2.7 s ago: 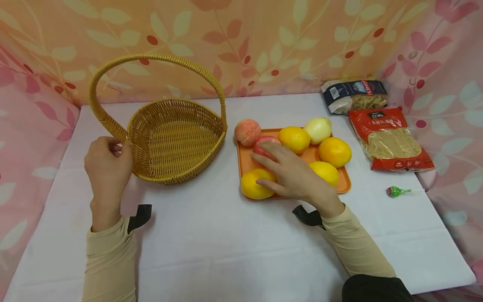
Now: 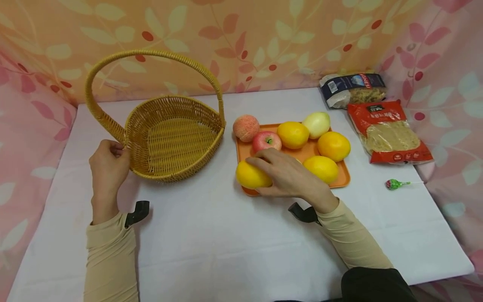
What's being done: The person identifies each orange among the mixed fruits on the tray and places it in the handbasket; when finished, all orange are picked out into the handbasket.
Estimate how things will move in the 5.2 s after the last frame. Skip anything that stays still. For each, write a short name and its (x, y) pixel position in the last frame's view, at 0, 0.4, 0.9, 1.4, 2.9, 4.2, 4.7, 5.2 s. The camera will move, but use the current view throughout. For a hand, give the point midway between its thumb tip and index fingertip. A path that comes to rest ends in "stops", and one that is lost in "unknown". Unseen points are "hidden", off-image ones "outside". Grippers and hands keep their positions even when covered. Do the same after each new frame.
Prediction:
yellow-orange citrus fruit: (254, 174) (250, 165) (239, 150) (219, 135) (184, 147) (186, 149) stops
right hand: (251, 175) (249, 166) (238, 150) (217, 136) (179, 146) (182, 142) (218, 140) (296, 137)

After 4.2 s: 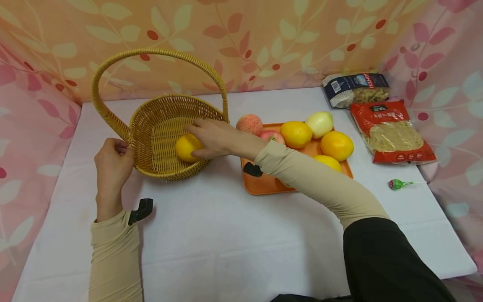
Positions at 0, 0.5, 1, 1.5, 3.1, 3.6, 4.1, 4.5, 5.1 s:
yellow-orange citrus fruit: (337, 146) (337, 146) (337, 146) (337, 146) (336, 145) (336, 145) (335, 140) (321, 131) (280, 133)
right hand: (186, 141) (223, 139) (300, 136) (335, 141) (334, 143) (333, 143) (333, 137) (320, 130) (279, 133)

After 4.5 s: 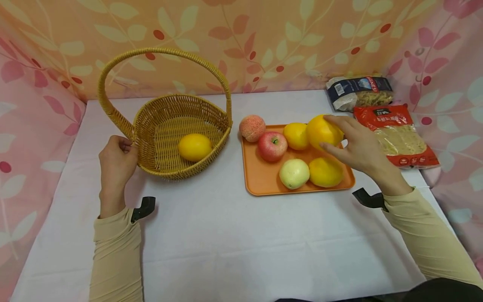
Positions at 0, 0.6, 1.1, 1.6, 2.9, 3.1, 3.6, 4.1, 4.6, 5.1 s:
yellow-orange citrus fruit: (325, 133) (285, 134) (253, 135) (230, 131) (197, 115) (199, 113) (203, 120) (205, 124) (208, 126) (209, 126)
right hand: (324, 132) (282, 134) (250, 139) (226, 135) (190, 117) (193, 111) (195, 118) (198, 123) (201, 125) (205, 124)

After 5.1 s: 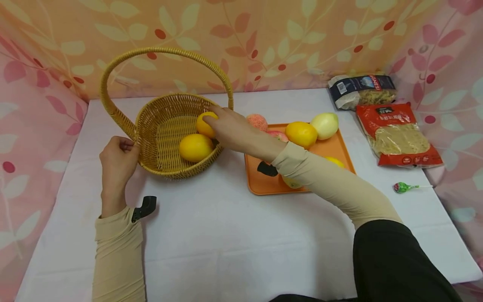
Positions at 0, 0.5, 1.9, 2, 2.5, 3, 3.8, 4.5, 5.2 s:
yellow-orange citrus fruit: (301, 135) hidden (301, 136) (301, 136) (303, 138) (305, 135) (279, 124) (236, 127) (183, 134)
right hand: (207, 124) (269, 114) (300, 137) (300, 137) (300, 138) (304, 135) (277, 125) (232, 129) (181, 136)

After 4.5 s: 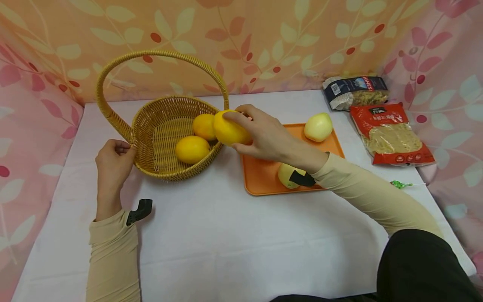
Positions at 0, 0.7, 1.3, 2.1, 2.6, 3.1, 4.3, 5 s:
yellow-orange citrus fruit: (232, 128) (180, 135) (149, 148) (155, 151) (156, 149) (155, 149) (158, 135) (158, 135)
right hand: (228, 130) (178, 137) (146, 150) (150, 152) (157, 150) (157, 151) (241, 140) (312, 157)

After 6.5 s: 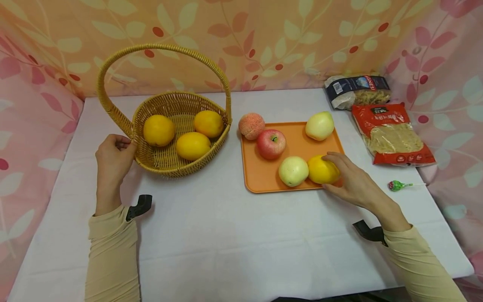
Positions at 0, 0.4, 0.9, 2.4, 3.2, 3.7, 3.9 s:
yellow-orange citrus fruit: (324, 169) (325, 169) (328, 164) (292, 140) (261, 132) (240, 129) (228, 131)
right hand: (324, 173) (325, 173) (330, 167) (292, 145) (260, 137) (239, 134) (226, 136)

